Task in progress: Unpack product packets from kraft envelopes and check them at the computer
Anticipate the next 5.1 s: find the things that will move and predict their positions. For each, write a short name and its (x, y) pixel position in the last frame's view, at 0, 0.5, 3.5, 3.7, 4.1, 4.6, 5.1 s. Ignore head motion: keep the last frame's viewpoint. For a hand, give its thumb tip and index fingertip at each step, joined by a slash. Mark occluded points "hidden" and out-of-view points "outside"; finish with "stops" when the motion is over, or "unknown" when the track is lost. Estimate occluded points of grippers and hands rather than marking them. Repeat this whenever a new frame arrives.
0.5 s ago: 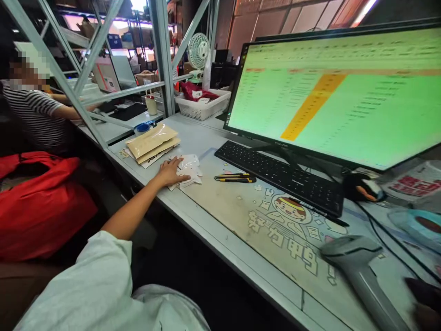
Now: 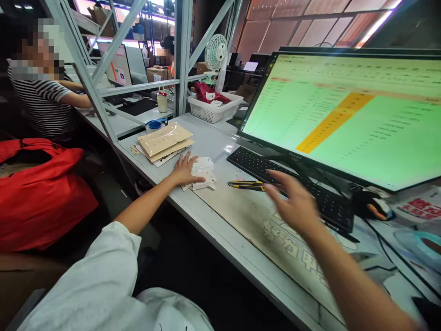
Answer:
kraft paper envelope: (164, 140) (164, 140) (164, 143) (168, 128) (203, 265) (183, 288) (173, 295)
left hand: (204, 182)/(197, 157) (205, 185)/(204, 161) (153, 133)/(144, 134) (153, 123)/(143, 117) (171, 244)/(169, 239) (187, 262)/(196, 260) (175, 264)/(182, 266)
right hand: (248, 178)/(252, 168) (216, 154)/(209, 158) unknown

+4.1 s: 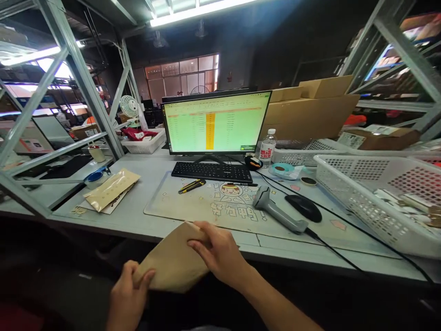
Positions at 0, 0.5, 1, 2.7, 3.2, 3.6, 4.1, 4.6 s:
kraft paper envelope: (176, 260) (174, 299) (168, 315) (178, 282) (181, 283) (181, 270) (182, 204) (180, 204)
left hand: (146, 266)/(142, 262) (164, 268)/(169, 260) (157, 280)/(165, 278) unknown
right hand: (190, 238)/(188, 225) (172, 272)/(168, 256) (166, 278)/(163, 282) (146, 284)/(150, 277) (163, 276)/(160, 275) (204, 244)/(201, 247) (189, 221)/(176, 203) (179, 234)/(168, 214)

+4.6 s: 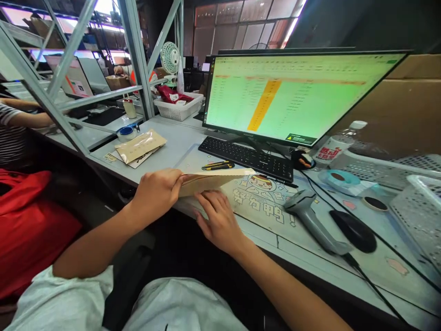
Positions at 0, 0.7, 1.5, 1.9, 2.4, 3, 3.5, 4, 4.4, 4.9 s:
kraft paper envelope: (205, 181) (211, 197) (236, 172) (242, 173) (252, 154) (216, 138) (221, 151) (222, 149) (225, 143) (203, 123)
clear packet with dusty pink product: hidden hidden hidden hidden (234, 192) (230, 204) stops
left hand: (182, 177)/(183, 182) (190, 178)/(188, 184) (205, 183)/(210, 146) (261, 156)/(266, 144) (252, 141)/(250, 144) (211, 125)/(212, 128) (229, 140)/(240, 118) (228, 132)/(242, 118) (228, 132)/(240, 108) (191, 118)/(201, 89)
right hand: (198, 209)/(192, 188) (205, 219)/(207, 225) (259, 170)/(252, 167) (252, 180)/(246, 173) (257, 177)/(241, 175) (241, 191)/(243, 187) (224, 169)/(229, 174) (244, 172)/(236, 167) (242, 168)/(237, 172) (237, 167)/(235, 163)

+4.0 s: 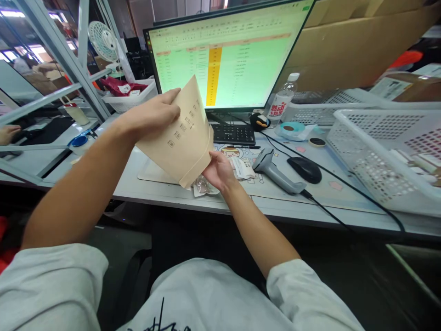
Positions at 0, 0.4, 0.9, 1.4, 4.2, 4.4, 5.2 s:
kraft paper envelope: (178, 136) (180, 129) (150, 114) (155, 134) hidden hidden hidden
white packet with beige product: (243, 167) (243, 167) (243, 167) (243, 167) (243, 167) (240, 169) (221, 186)
white packet with cream product: hidden (202, 168) (192, 162) stops
left hand: (176, 118)/(188, 99) (177, 117)/(182, 88) (133, 113)/(134, 78) (136, 121)/(138, 104) unknown
right hand: (208, 152)/(200, 149) (206, 147)/(204, 152) (201, 148)/(200, 145) (188, 144)/(191, 136) (267, 193)/(266, 182) (233, 177)/(240, 164) (240, 184)/(240, 178)

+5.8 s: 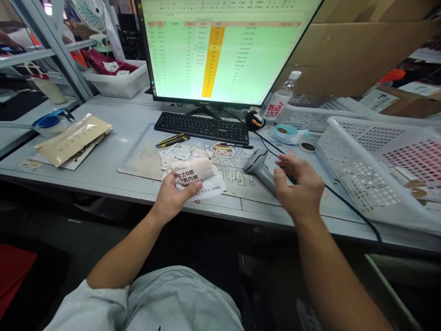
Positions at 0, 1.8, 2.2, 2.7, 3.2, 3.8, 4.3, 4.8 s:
white packet with beige product: (201, 177) (96, 156) (130, 154) (128, 156) (125, 157) (125, 157) (125, 157) (129, 154)
left hand: (203, 183)/(197, 172) (163, 154)/(198, 197) (137, 152)/(135, 160) (126, 145)/(117, 160) (214, 129)/(209, 132) (242, 144)/(235, 126) (240, 137)/(233, 124) (139, 157)/(136, 147)
right hand: (275, 170)/(276, 156) (290, 170)/(292, 160) (290, 170)/(289, 162) (293, 170)/(294, 162) (294, 170)/(294, 162) (293, 171)/(294, 162) (293, 171)/(294, 162) (289, 171)/(289, 162)

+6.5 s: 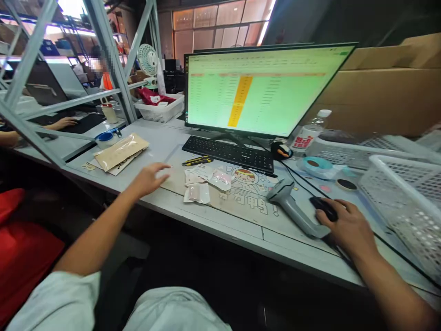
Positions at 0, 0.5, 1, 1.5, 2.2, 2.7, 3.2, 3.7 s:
black computer mouse: (324, 208) (323, 210) (325, 211) (327, 218) (328, 209) stops
white packet with beige product: (158, 173) (221, 203) (222, 204) (220, 212) (222, 206) (222, 206) (222, 206) (223, 203)
left hand: (164, 176)/(165, 168) (210, 210)/(217, 209) (219, 225)/(224, 218) (218, 226)/(227, 218) (218, 226)/(225, 218) (219, 226)/(227, 218) (215, 223)/(226, 217) (214, 210)/(218, 209)
right hand: (317, 208)/(321, 199) (317, 208)/(320, 200) (313, 209)/(323, 201) (320, 212)/(321, 203) (319, 211)/(320, 197) (321, 209)/(317, 200) (325, 209)/(323, 200) (327, 210)/(324, 200)

